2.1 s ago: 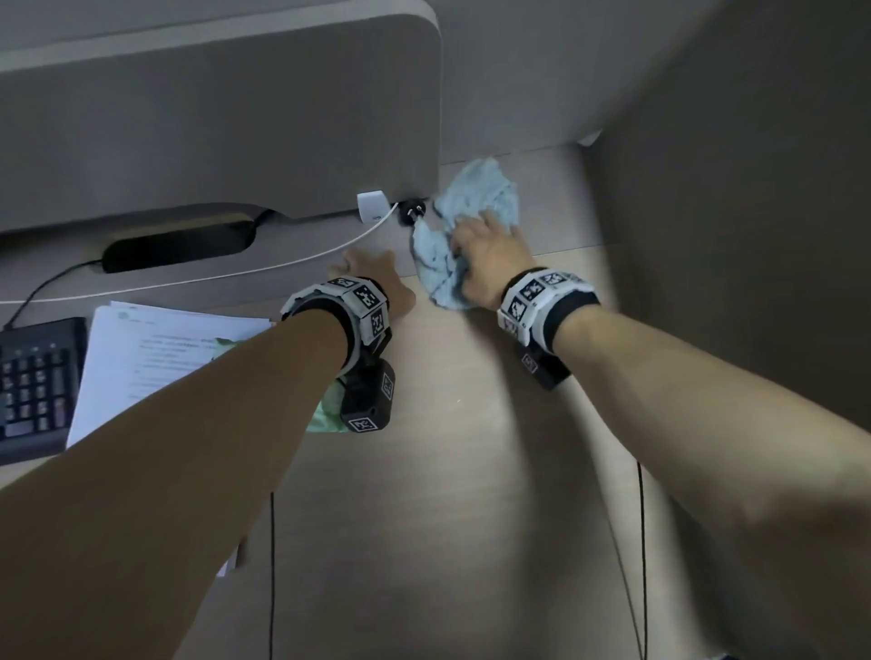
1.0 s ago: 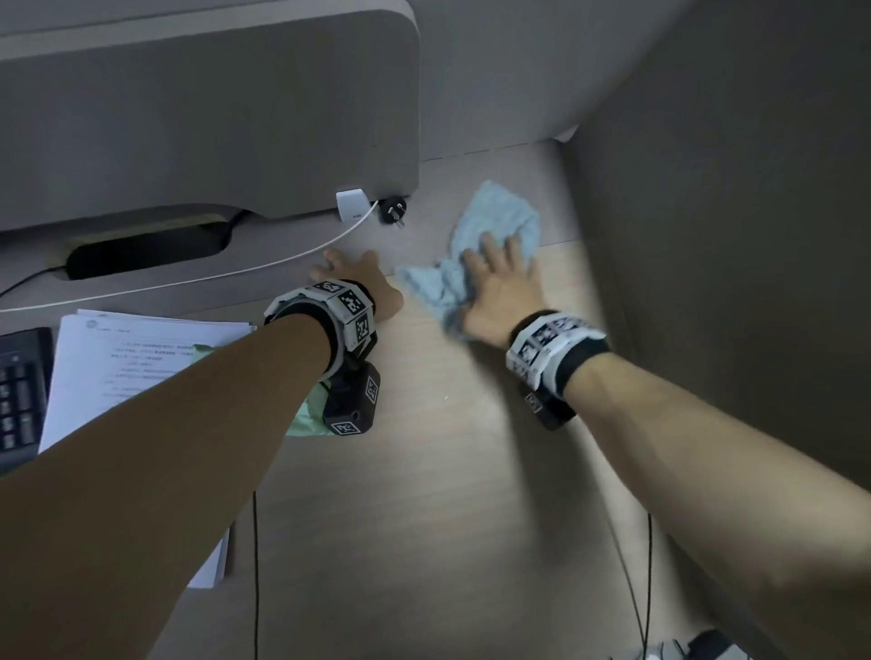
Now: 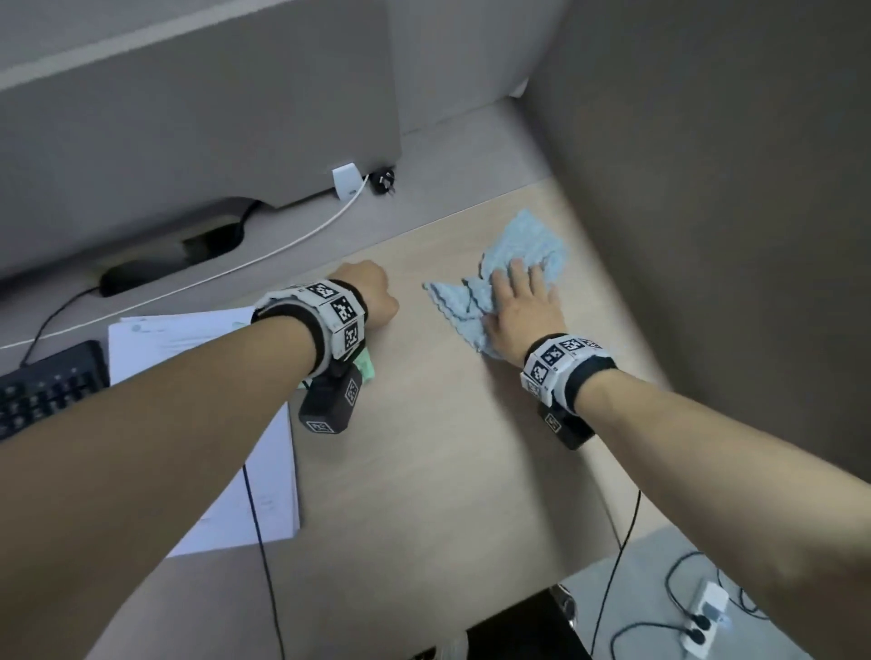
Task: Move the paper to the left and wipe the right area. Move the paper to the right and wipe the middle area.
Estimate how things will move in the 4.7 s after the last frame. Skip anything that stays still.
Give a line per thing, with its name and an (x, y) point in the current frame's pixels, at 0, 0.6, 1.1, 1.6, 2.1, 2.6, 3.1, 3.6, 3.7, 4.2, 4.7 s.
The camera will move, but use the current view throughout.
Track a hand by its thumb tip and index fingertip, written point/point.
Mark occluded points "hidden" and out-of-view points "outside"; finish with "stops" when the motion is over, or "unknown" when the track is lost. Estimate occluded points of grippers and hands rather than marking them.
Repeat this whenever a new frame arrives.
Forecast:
light blue cloth: (498, 280) (435, 382) (454, 411) stops
green wet wipes pack: (362, 365) (362, 365) (292, 355) (409, 248) (489, 147) stops
stack of printed white paper: (218, 435) (218, 435) (218, 435) (218, 435) (218, 435) (218, 435) (218, 435) (180, 449) (186, 444) (139, 399) (174, 366)
left hand: (387, 300)/(377, 292) (311, 300)/(302, 287) (224, 331)/(228, 354) (374, 249)/(370, 260) (472, 185)/(466, 158) (440, 212)/(429, 201) (151, 386)/(147, 401) (136, 461)/(126, 483) (140, 465)/(146, 465) (85, 492)/(98, 462) (133, 437)/(126, 405)
right hand: (487, 320)/(497, 274) (421, 418)/(440, 369) (301, 340)/(338, 339) (434, 214)/(447, 220) (512, 126)/(522, 138) (511, 155)/(540, 137) (339, 330)/(360, 315) (263, 400)/(279, 409) (263, 405)/(278, 410) (252, 377)/(237, 377) (272, 351)/(255, 349)

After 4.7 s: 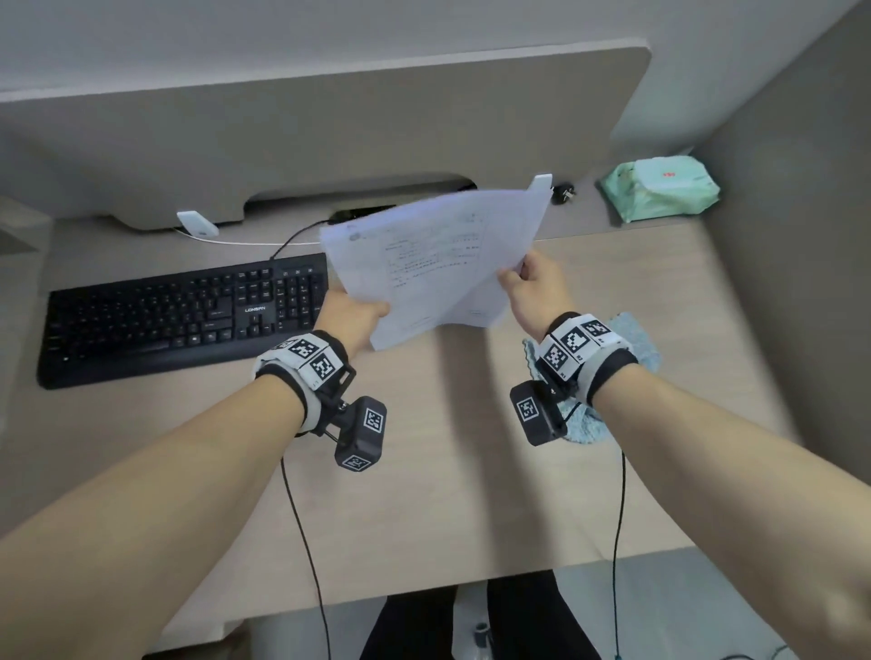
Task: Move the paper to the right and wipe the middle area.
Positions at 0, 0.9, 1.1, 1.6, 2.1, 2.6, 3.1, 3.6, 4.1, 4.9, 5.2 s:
light blue cloth: (599, 381) (602, 394) (585, 368) (541, 334) (540, 333) (564, 329) (557, 307) (523, 268) (530, 267) (544, 278) (544, 278)
stack of printed white paper: (435, 265) (694, 323) (682, 329) (667, 339) (696, 331) stops
left hand: (385, 310)/(379, 290) (595, 398)/(597, 356) (560, 367)/(561, 349) (517, 332)/(515, 313) (516, 334)/(517, 314) (540, 317)/(541, 307) (472, 298)/(467, 280) (418, 302)/(405, 278) (423, 305)/(406, 275) (439, 301)/(411, 271) (522, 319)/(495, 286)
right hand: (504, 274)/(494, 268) (785, 315)/(781, 313) (773, 312)/(764, 309) (752, 312)/(765, 298) (644, 341)/(646, 326) (597, 326)/(607, 302) (563, 351)/(559, 297) (528, 297)/(529, 253) (530, 294)/(523, 256) (604, 313)/(615, 277) (643, 360)/(647, 331)

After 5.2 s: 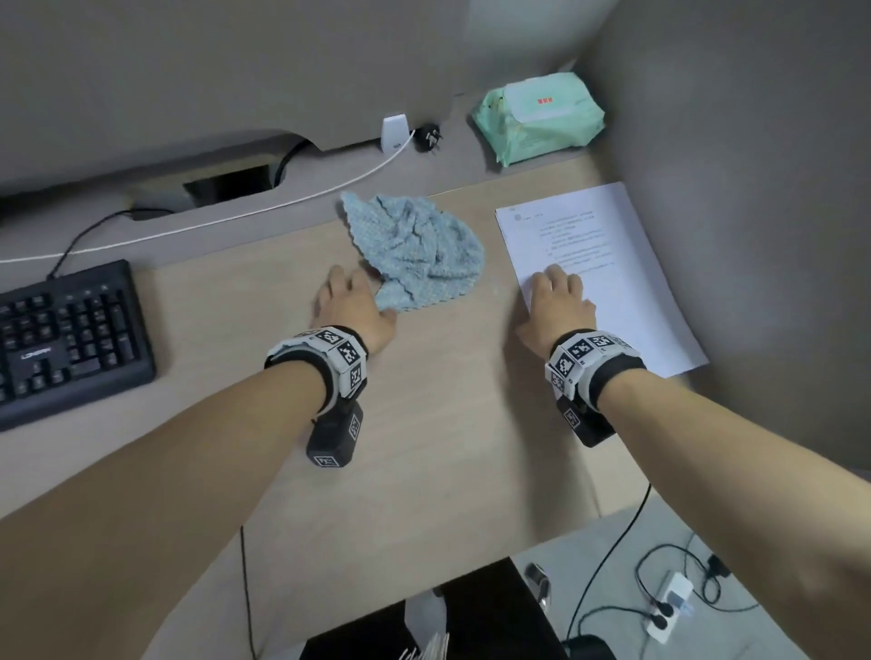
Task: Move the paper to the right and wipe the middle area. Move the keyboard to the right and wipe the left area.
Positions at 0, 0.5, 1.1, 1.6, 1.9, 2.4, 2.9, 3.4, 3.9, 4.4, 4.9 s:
light blue cloth: (415, 250) (415, 250) (411, 208) (394, 208) (312, 251) (247, 273) (329, 275) (292, 324) (188, 388) (176, 411) (176, 411)
black keyboard: (71, 343) (71, 343) (71, 343) (71, 343) (71, 343) (71, 343) (71, 343) (71, 343) (71, 343) outside outside
left hand: (390, 309)/(356, 270) (369, 293)/(340, 268) (294, 292)/(264, 258) (287, 309)/(268, 261) (265, 305)/(261, 276) (217, 359)/(212, 339) (213, 367)/(214, 336) (223, 371)/(217, 344) (74, 354)/(87, 356) outside outside
right hand: (533, 332)/(537, 296) (486, 286)/(493, 259) (402, 254)/(399, 227) (407, 245)/(389, 215) (329, 290)/(298, 255) (260, 313)/(238, 271) (329, 314)/(324, 266) (301, 370)/(274, 328) (153, 397)/(204, 352) (66, 310)/(118, 308) (39, 286)/(99, 300)

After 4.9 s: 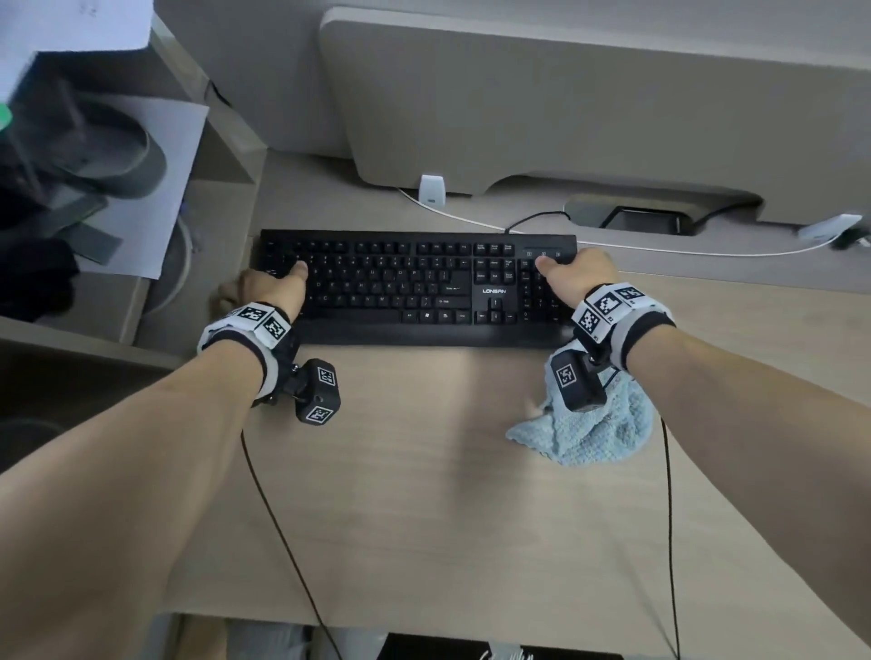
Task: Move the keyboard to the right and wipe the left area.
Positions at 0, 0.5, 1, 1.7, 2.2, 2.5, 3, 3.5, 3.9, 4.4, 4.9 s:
light blue cloth: (588, 415) (588, 415) (588, 415) (588, 415) (588, 415) (588, 415) (621, 350) (587, 306) (574, 269) (665, 270) (657, 276)
black keyboard: (416, 287) (552, 288) (776, 354) (792, 378) (850, 386) stops
left hand: (302, 267)/(259, 286) (431, 236)/(379, 253) (727, 305)/(652, 316) (761, 350)/(718, 364) (660, 318)/(630, 330) (499, 332)/(481, 320) (478, 336)/(452, 289) (481, 326)/(444, 287) (481, 324)/(443, 285) (480, 322)/(445, 285) (474, 323)/(444, 284)
right hand: (541, 258)/(561, 283) (735, 267)/(752, 302) outside outside (869, 331)/outside (652, 362)/(660, 326) (627, 381)/(627, 335) (591, 333)/(579, 290) (566, 301)/(556, 252) (631, 303)/(647, 258) (633, 305)/(642, 259)

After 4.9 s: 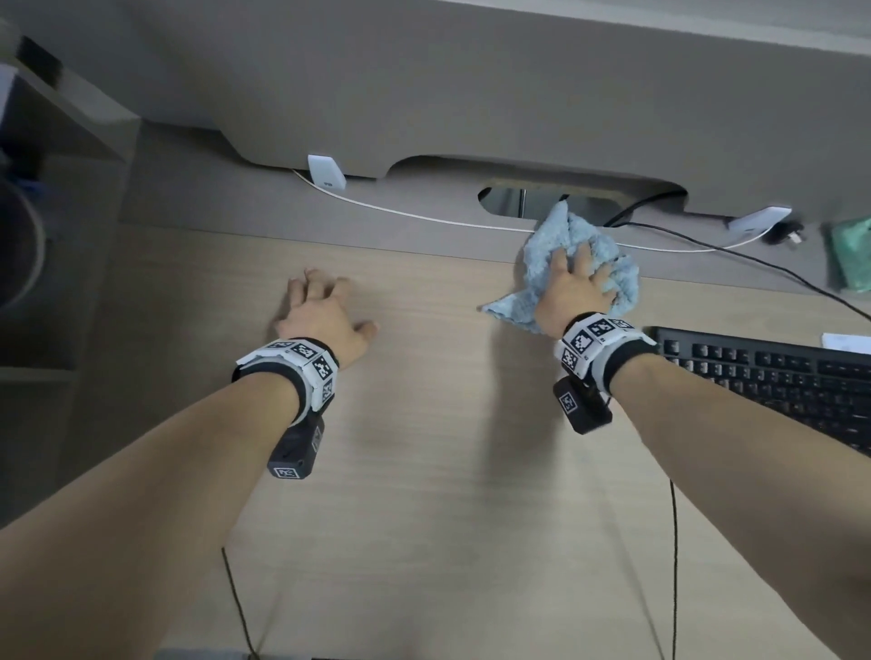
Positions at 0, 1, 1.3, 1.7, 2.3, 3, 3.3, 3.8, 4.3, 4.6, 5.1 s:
light blue cloth: (572, 272) (550, 381) (444, 375) (536, 345) (480, 294) (350, 266) (383, 249) (285, 284) (197, 275) (133, 234) (175, 245)
left hand: (371, 323)/(343, 279) (326, 338)/(302, 290) (329, 339)/(302, 291) (323, 335)/(305, 292) (318, 323)/(301, 288) (241, 312)/(224, 285) (212, 301)/(195, 270) (205, 311)/(191, 270) (156, 329)/(138, 299) (144, 337)/(133, 297) (146, 341)/(131, 293)
right hand: (547, 304)/(559, 253) (519, 403)/(556, 367) (414, 403)/(446, 357) (501, 359)/(548, 326) (478, 319)/(490, 280) (354, 305)/(373, 247) (383, 297)/(384, 258) (326, 308)/(298, 276) (236, 292)/(196, 255) (164, 265)/(135, 223) (215, 271)/(183, 227)

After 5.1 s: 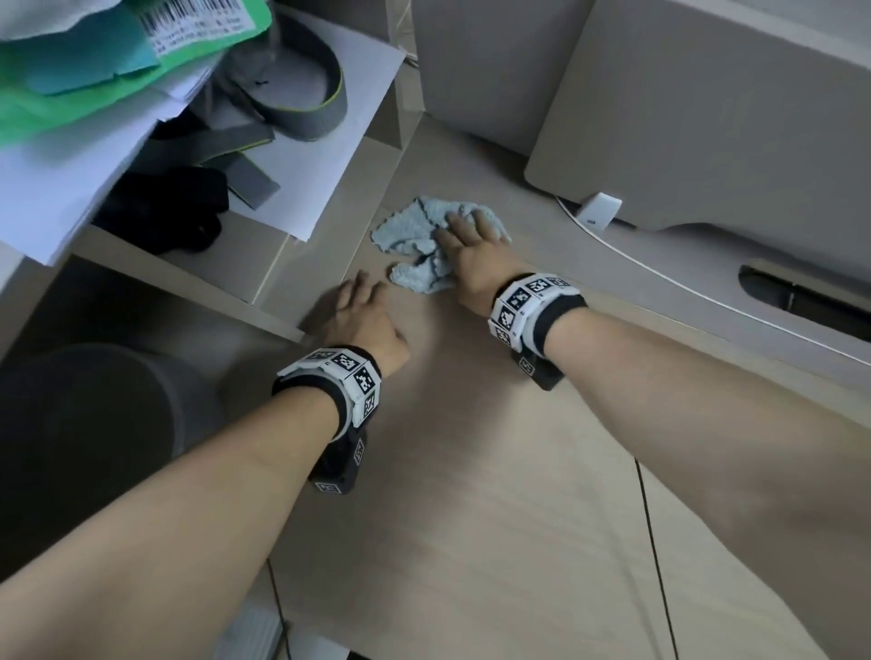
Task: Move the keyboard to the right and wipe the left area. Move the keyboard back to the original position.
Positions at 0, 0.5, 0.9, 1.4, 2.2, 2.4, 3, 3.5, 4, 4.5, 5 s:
light blue cloth: (433, 242) (481, 249) (479, 247) (448, 287) (494, 370) (418, 469) (315, 516) (276, 565) (260, 635) outside hidden
left hand: (390, 329)/(381, 277) (384, 330)/(382, 280) (373, 364)/(365, 324) (341, 412)/(341, 366) (324, 464)/(305, 417) (296, 509)/(268, 463) (278, 530)/(267, 483) (248, 590)/(252, 555) (284, 587)/(283, 576) (767, 577)/(744, 557) outside
right hand: (458, 277)/(440, 226) (480, 290)/(474, 240) (487, 278)/(485, 234) (472, 313)/(460, 267) (500, 394)/(486, 338) (452, 462)/(418, 422) (359, 509)/(319, 468) (329, 542)/(307, 492) (357, 569)/(381, 492) outside outside

